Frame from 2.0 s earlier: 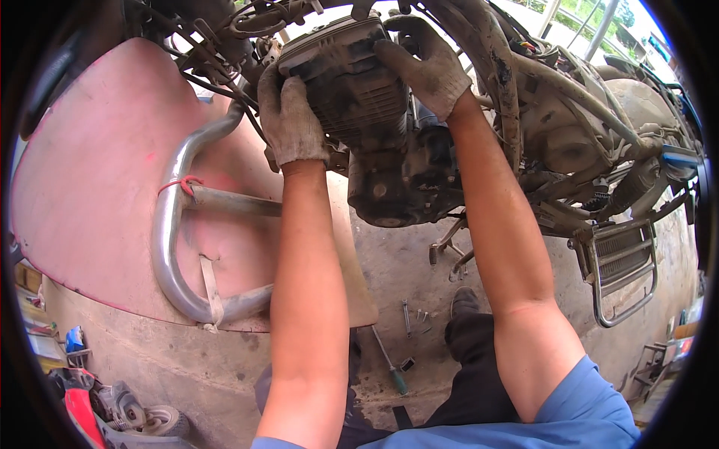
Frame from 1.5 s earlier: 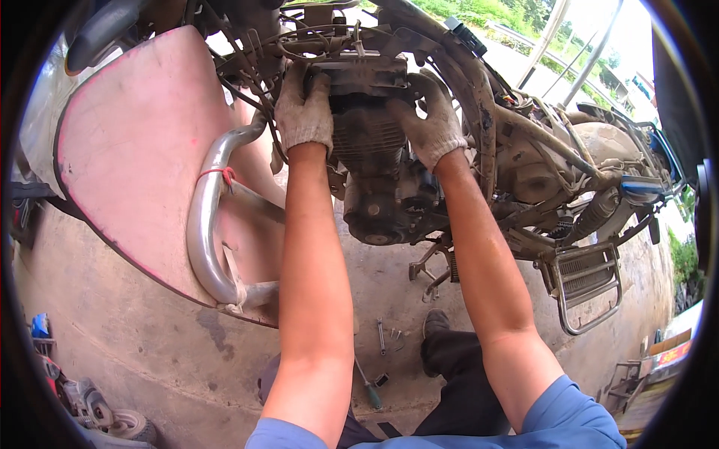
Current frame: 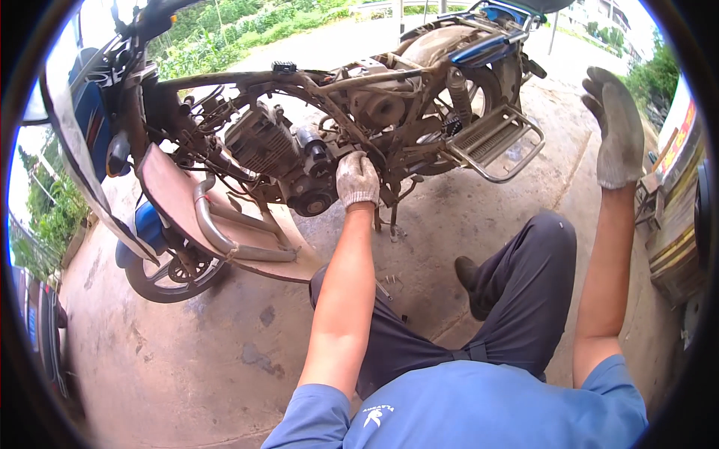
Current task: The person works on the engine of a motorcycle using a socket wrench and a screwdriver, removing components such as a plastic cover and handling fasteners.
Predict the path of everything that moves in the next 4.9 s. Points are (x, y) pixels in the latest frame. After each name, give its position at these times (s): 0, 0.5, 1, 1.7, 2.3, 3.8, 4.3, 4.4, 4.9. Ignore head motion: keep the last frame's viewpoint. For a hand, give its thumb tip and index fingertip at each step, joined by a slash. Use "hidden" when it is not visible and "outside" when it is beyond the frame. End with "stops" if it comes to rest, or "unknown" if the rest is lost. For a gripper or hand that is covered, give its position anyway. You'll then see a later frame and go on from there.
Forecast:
left hand: (364, 158)/(363, 154) (474, 191)/(468, 189) (500, 216)/(495, 221) (550, 160)/(535, 169) (610, 119)/(603, 128) (479, 50)/(481, 59) (441, 56)/(446, 63) (404, 47)/(408, 56) (311, 46)/(314, 55)
right hand: (610, 86)/(597, 71) (481, 226)/(481, 225) (500, 251)/(493, 260) (627, 376)/(624, 376) (686, 230)/(683, 234) (479, 35)/(480, 35) (382, 21)/(383, 26) (362, 23)/(363, 27) (269, 53)/(270, 60)

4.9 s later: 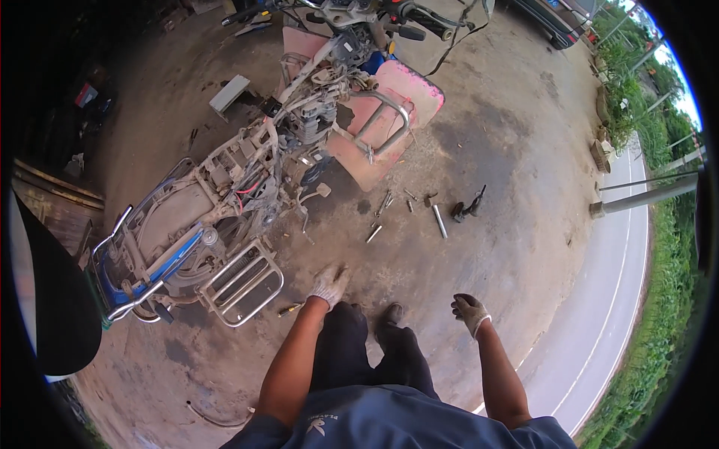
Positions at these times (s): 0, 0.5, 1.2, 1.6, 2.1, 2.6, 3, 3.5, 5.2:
left hand: (347, 269)/(343, 264) (320, 137)/(305, 131) (316, 113)/(292, 109) (315, 113)/(291, 106) (316, 107)/(298, 101) (317, 106)/(297, 100) (316, 108)/(296, 101) (310, 113)/(295, 102) (295, 112)/(283, 102)
right hand: (457, 298)/(454, 297) (368, 143)/(365, 136) (331, 101)/(332, 88) (332, 95)/(328, 87) (339, 88)/(333, 84) (340, 90)/(338, 82) (337, 89)/(336, 80) (338, 87)/(332, 83) (338, 95)/(339, 86)

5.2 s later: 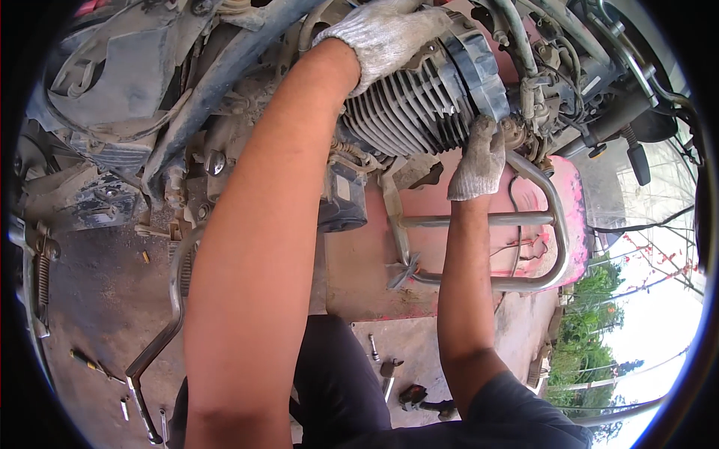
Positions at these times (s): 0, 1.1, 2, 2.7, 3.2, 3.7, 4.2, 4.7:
grey metal cylinder head cover: (476, 70) (473, 68) (478, 66) (503, 52) (457, 66) (480, 80) (477, 71) (476, 70)
bent metal kick-start lever: (169, 331) (158, 309) (161, 307) (161, 302) (155, 316) (148, 335) (139, 364) (139, 364)
left hand: (456, 20)/(423, 1) (130, 334)/(120, 333) (148, 320)/(136, 320) (140, 335)/(127, 313) (388, 300)/(408, 173) (477, 86)/(468, 17) (462, 28)/(473, 26) (449, 34)/(443, 13)
right hand: (490, 119)/(487, 112) (488, 109)/(479, 103) (494, 107)/(483, 101) (506, 113)/(494, 105) (473, 114)/(474, 111) (481, 115)/(473, 106) (484, 117)/(472, 99) (489, 123)/(478, 102)

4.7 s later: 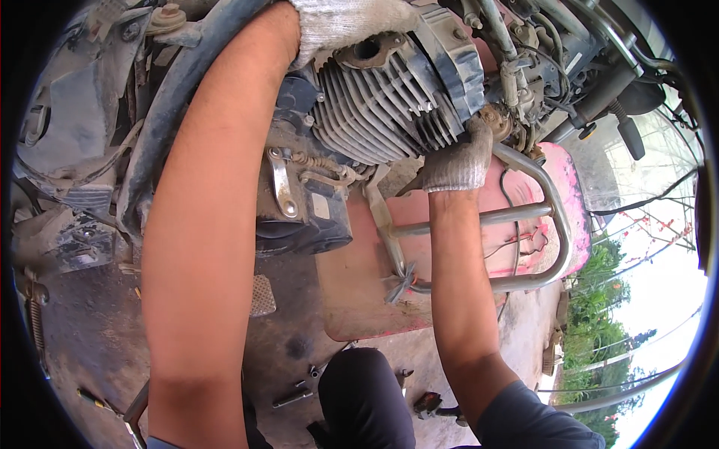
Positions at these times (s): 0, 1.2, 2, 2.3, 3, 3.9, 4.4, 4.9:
left hand: (416, 21)/(408, 1) (453, 71)/outside (425, 32)/(405, 5) (418, 40)/outside (423, 47)/(404, 8) (393, 40)/(398, 0) (413, 46)/(403, 7) (418, 43)/(398, 1)
right hand: (474, 114)/(459, 93) (464, 98)/(463, 93) (471, 115)/(483, 111) (459, 123)/(472, 119) (470, 119)/(495, 103) (461, 100)/(490, 101) (467, 102)/(478, 98) (469, 100)/(478, 101)

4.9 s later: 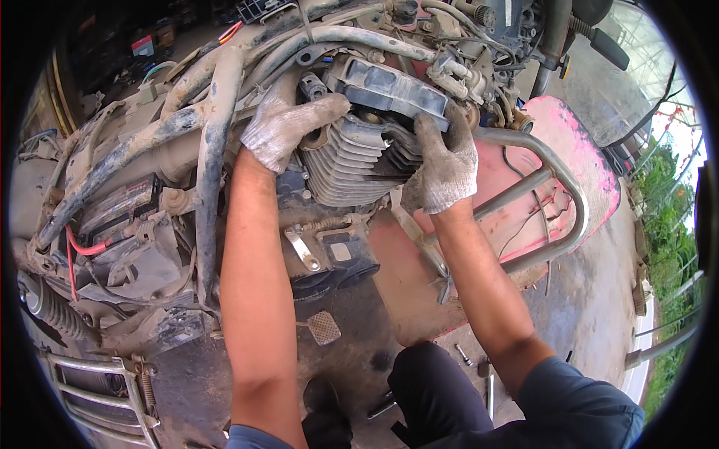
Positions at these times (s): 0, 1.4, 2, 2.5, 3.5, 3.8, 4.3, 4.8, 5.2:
grey metal cylinder head cover: (388, 89) (379, 93) (380, 90) (385, 87) (387, 89) (403, 83) (395, 69) (384, 87) (392, 85)
left hand: (343, 103)/(320, 63) (332, 95)/(325, 75) (333, 93)/(319, 64) (340, 92)/(326, 75) (332, 82)/(312, 56) (341, 75)/(316, 53) (323, 53)/(332, 52) (314, 71)/(318, 59) (323, 65)/(331, 59)
right hand: (418, 116)/(437, 103) (415, 122)/(433, 122) (417, 120)/(432, 110) (427, 106)/(440, 95) (424, 101)/(440, 90) (425, 108)/(444, 97) (432, 113)/(448, 109) (424, 134)/(444, 128) (430, 131)/(448, 131)

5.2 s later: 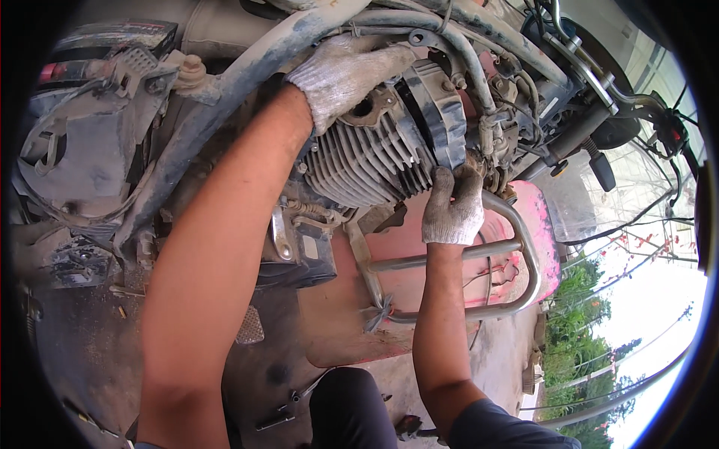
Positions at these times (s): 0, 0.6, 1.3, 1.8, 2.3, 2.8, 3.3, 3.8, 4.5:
grey metal cylinder head cover: (440, 110) (443, 95) (443, 95) (442, 102) (424, 114) (424, 123) (432, 123) (431, 121) (441, 121)
left hand: (411, 55)/(405, 54) (422, 53)/(413, 52) (398, 62)/(430, 44) (401, 59)/(409, 37) (410, 87)/(392, 56) (397, 79)/(385, 63) (393, 126)/(396, 54) (405, 116)/(403, 57) (406, 104)/(407, 57)
right hand: (440, 167)/(453, 174) (438, 138)/(475, 100) (438, 136)/(472, 105) (441, 137)/(476, 111) (428, 175)/(442, 165) (434, 182)/(444, 167) (459, 191)/(471, 167) (443, 163)/(447, 150) (440, 169)/(456, 155)

